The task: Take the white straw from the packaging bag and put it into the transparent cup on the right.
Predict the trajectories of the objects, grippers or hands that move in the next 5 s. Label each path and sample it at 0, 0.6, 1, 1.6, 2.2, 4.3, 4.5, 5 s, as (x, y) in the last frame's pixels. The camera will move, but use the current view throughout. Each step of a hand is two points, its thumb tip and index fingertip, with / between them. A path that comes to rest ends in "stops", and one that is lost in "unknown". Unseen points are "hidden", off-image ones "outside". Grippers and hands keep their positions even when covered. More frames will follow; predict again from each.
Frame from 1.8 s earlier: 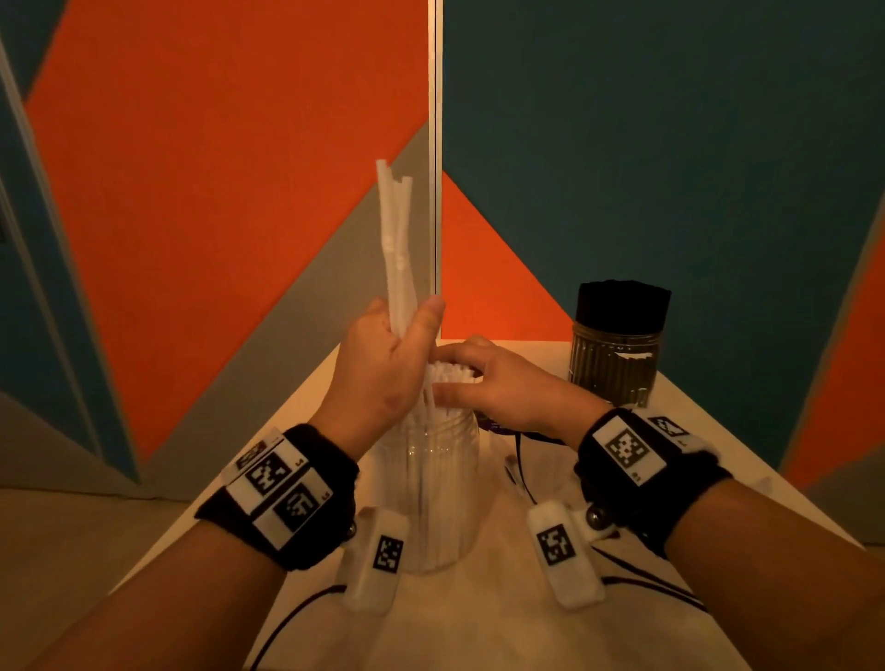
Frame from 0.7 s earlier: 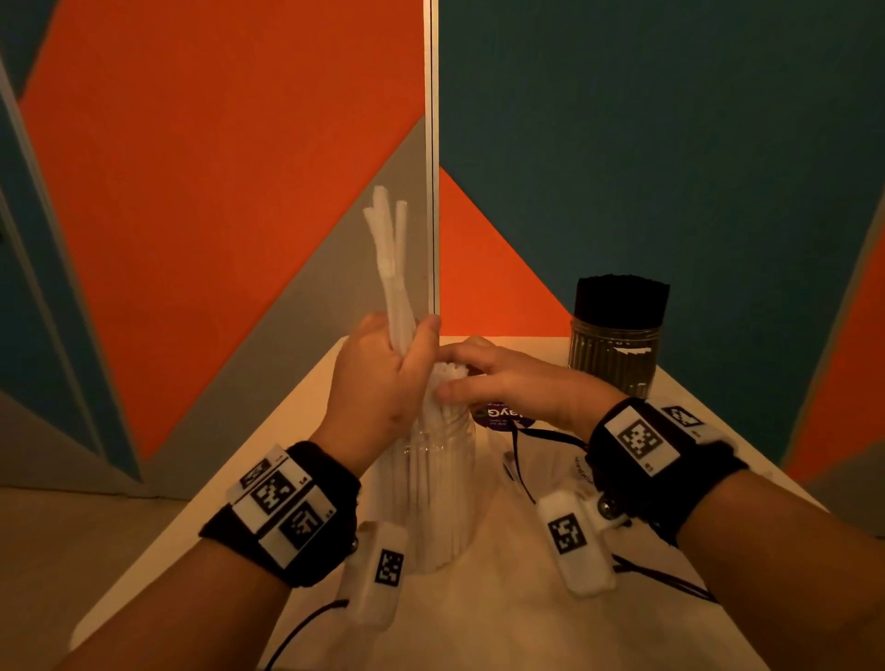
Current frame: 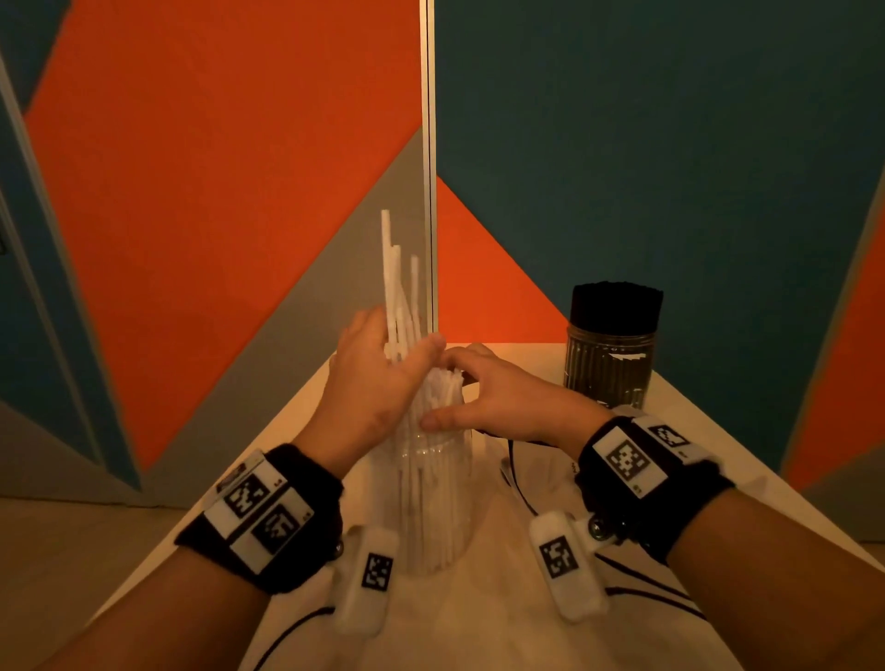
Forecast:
bunch of white straws: (404, 346) (407, 390) (416, 438) hidden hidden hidden hidden hidden
bunch of white straws: hidden hidden hidden hidden hidden hidden (646, 555) (579, 539)
translucent plastic packaging bag: (542, 477) (542, 477) (542, 477) (542, 477) (542, 477) (670, 483) (658, 476) (624, 491)
left hand: (436, 333)/(424, 324) (436, 361)/(416, 323) (465, 315)/(464, 317) (433, 402)/(413, 338) (435, 411)/(418, 319) (677, 542)/(670, 551) (658, 547)/(647, 553) (576, 560)/(572, 575)
right hand: (419, 417)/(420, 360) (421, 420)/(420, 363) (421, 420)/(420, 362) (427, 416)/(419, 364) (469, 431)/(467, 348) (667, 591)/(711, 582) (664, 600)/(681, 534) (676, 592)/(685, 566)

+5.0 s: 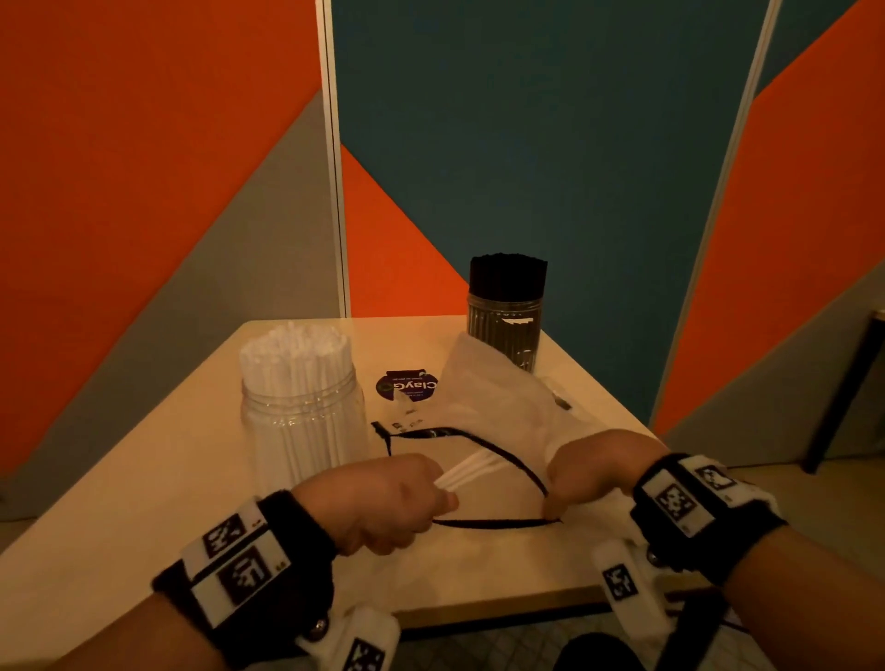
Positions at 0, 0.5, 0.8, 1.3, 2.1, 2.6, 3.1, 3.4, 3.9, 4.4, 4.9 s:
bunch of white straws: (459, 476) (433, 476) (396, 446) (431, 429) (168, 316) (247, 314) (294, 345) (280, 340) hidden hidden hidden
translucent plastic packaging bag: (506, 436) (507, 438) (499, 441) (425, 424) stops
left hand: (456, 494)/(452, 507) (427, 495)/(417, 502) (376, 477)/(384, 490) (439, 477)/(427, 496) (265, 354)/(289, 363) (304, 337)/(317, 341) (329, 369)/(330, 310) (283, 199)/(226, 122) (334, 360)/(340, 333) (338, 373)/(338, 335) (342, 416)/(259, 328)
right hand: (543, 512)/(555, 493) (536, 473)/(541, 478) (538, 473)/(522, 441) (445, 309)/(460, 364) (291, 371)/(290, 316) (310, 358)/(288, 317) (297, 401)/(298, 323) (296, 396)/(302, 323) (315, 389)/(307, 331) (315, 391)/(316, 310) (504, 457)/(468, 389)

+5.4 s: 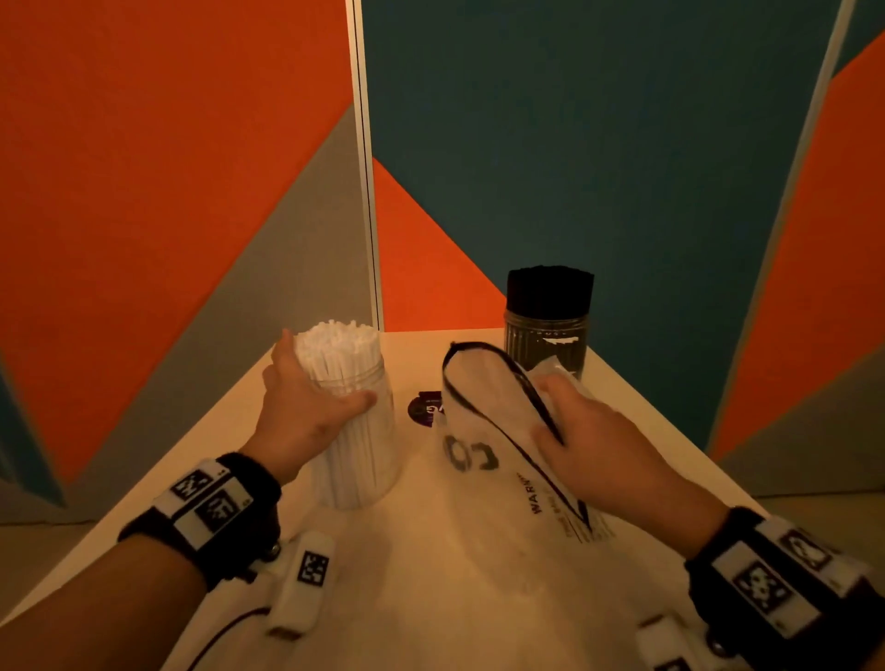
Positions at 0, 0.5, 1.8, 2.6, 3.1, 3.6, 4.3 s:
transparent cup of white straws: (348, 418) (423, 356) (464, 353) stops
translucent plastic packaging bag: (523, 470) (566, 434) (514, 496) (504, 495) (498, 508) (488, 518) (463, 525)
left hand: (376, 398)/(298, 329) (448, 336)/(389, 297) (462, 520)/(511, 464) (490, 500)/(480, 411) (484, 505)/(471, 498) (473, 504)/(458, 496) (453, 514)/(440, 481)
right hand: (523, 421)/(520, 387) (505, 454)/(513, 456) (562, 548)/(541, 523) (522, 486)/(517, 456) (532, 505)/(533, 492) (491, 514)/(504, 506) (479, 514)/(490, 498)

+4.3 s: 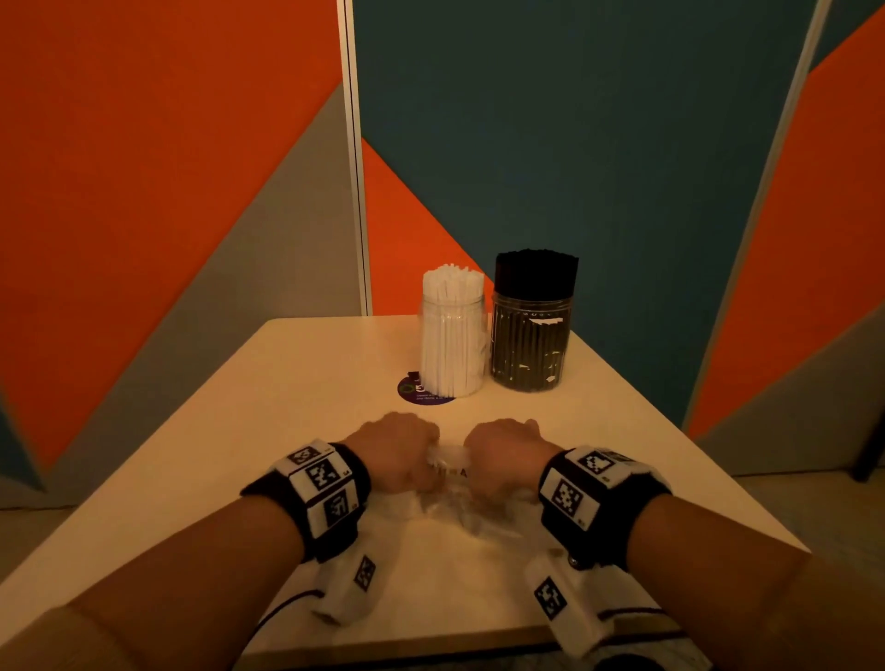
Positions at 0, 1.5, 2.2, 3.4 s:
transparent cup of white straws: (454, 332) (454, 332) (454, 332) (409, 316)
translucent plastic packaging bag: (454, 484) outside hidden hidden
clear jar of black straws: (532, 320) (532, 320) (532, 320) (489, 349)
left hand: (442, 480)/(429, 451) outside outside (432, 318)/(392, 292)
right hand: (467, 481)/(477, 466) outside outside/(30, 655) (460, 329)/(500, 295)

